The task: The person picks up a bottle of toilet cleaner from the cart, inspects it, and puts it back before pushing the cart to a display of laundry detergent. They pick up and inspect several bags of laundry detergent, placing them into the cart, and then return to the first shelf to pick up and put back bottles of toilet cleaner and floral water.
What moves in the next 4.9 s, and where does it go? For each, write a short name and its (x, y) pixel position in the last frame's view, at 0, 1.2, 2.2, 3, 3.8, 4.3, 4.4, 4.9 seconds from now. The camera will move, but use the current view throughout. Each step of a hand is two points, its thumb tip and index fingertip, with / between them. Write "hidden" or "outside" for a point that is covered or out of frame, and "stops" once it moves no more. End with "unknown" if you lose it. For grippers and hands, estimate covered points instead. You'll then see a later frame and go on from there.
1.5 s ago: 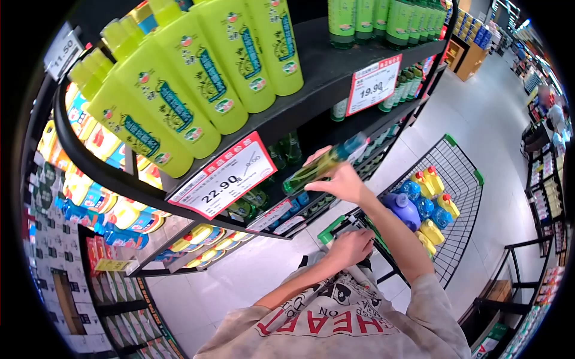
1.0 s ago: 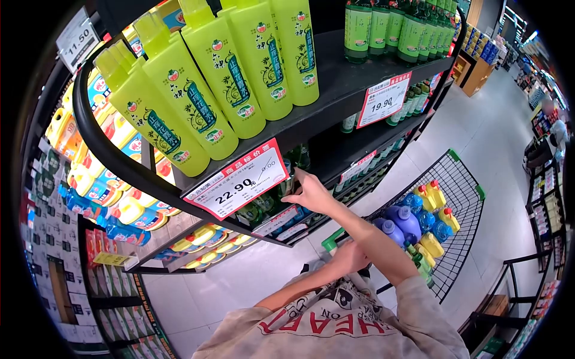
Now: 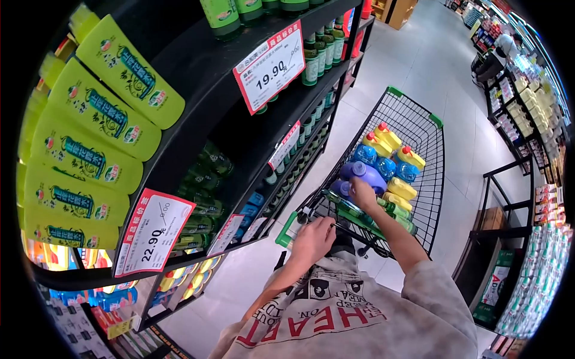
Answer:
clear green spray bottle with blue cap: (344, 203) (342, 202) (259, 177) (214, 187) (210, 185) stops
left hand: (332, 229)/(332, 222) (333, 230)/(331, 224) (332, 234)/(330, 225) (334, 241)/(330, 227) (337, 233)/(336, 224) stops
right hand: (349, 187)/(352, 181) (347, 209)/(348, 202) (261, 194)/(252, 167) (236, 191)/(214, 178) (390, 199)/(392, 195) (383, 219)/(385, 212) (382, 219)/(383, 212) (387, 215)/(389, 205)

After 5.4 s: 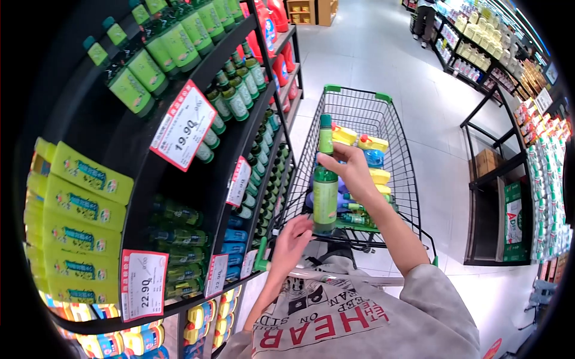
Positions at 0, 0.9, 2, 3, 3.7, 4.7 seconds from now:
large floral water bottle with green label: (325, 187) (266, 191) (132, 42) (154, 53) stops
small floral water bottle with pale label: (372, 197) (372, 197) (372, 197) (372, 197) (372, 197) (350, 114)
left hand: (308, 233)/(306, 218) (281, 226)/(280, 212) (159, 68)/(132, 75) (179, 68)/(154, 71) (176, 65)/(151, 71) (307, 173)/(303, 166)
right hand: (320, 160)/(322, 158) (247, 177)/(268, 167) (104, 42)/(122, 17) (132, 42)/(148, 19) (352, 110)/(353, 107) (338, 110)/(347, 106)

